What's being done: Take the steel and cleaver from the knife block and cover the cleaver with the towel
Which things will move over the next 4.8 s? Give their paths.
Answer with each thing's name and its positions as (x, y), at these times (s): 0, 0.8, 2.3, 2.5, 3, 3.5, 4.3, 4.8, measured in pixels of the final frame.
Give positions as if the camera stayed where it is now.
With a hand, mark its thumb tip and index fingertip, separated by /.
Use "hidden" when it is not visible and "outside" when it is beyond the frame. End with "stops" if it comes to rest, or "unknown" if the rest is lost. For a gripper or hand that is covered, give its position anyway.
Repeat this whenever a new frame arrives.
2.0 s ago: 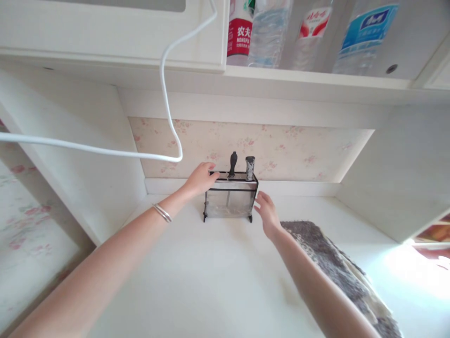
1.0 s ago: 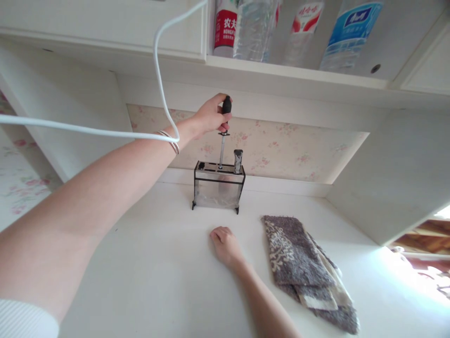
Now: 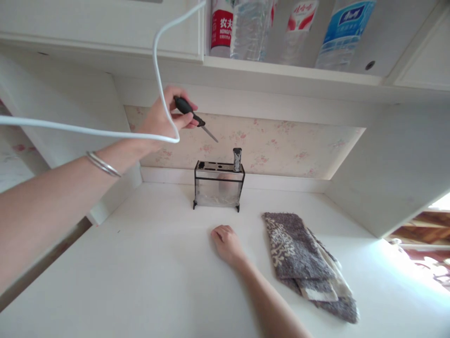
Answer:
black-handled honing steel: (200, 123) (122, 254) (111, 275) stops
steel cleaver with dark handle: (237, 162) (237, 162) (158, 216) (151, 239) (152, 257) (145, 256) stops
black-framed knife block: (219, 186) (219, 186) (219, 186) (219, 186) (219, 186) (219, 186) (212, 183) (176, 180)
left hand: (196, 117)/(191, 98) (98, 296)/(114, 287) (89, 313)/(93, 302) (90, 310)/(95, 300) (88, 311)/(93, 300) (90, 286)/(93, 275) (189, 165)/(195, 166) (150, 163)/(158, 161)
right hand: (214, 232)/(211, 238) (233, 160)/(246, 150) (145, 266)/(131, 267) (132, 290)/(124, 286) outside/(123, 321) (140, 285)/(144, 268) (230, 172)/(230, 171) (192, 169)/(192, 166)

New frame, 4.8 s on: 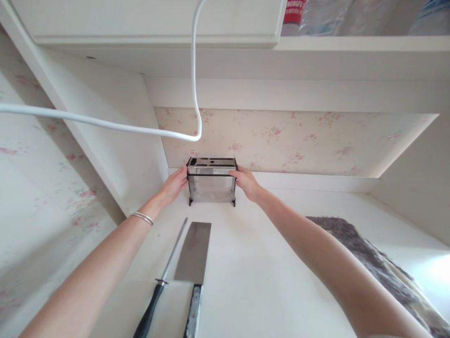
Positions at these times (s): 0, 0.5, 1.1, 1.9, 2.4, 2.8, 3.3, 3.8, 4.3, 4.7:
gray patterned towel: (366, 257) (366, 257) (366, 257) (243, 310) (235, 318) (237, 301) (242, 303) (258, 302) (252, 292) (247, 288)
left hand: (188, 166)/(194, 163) (194, 166)/(195, 162) (161, 215)/(161, 213) (158, 229)/(159, 226) (161, 230)/(162, 228) (161, 232)/(161, 229) (181, 255)/(181, 247) (225, 286)/(219, 262) (243, 283)/(226, 245) (234, 291)/(219, 254)
right hand: (231, 172)/(228, 168) (231, 172)/(230, 163) (323, 253)/(329, 239) (217, 276)/(218, 255) (238, 256)/(237, 252) (254, 276)/(267, 281) (247, 278)/(255, 255) (265, 270)/(262, 241) (271, 271)/(268, 229) (259, 266)/(257, 245)

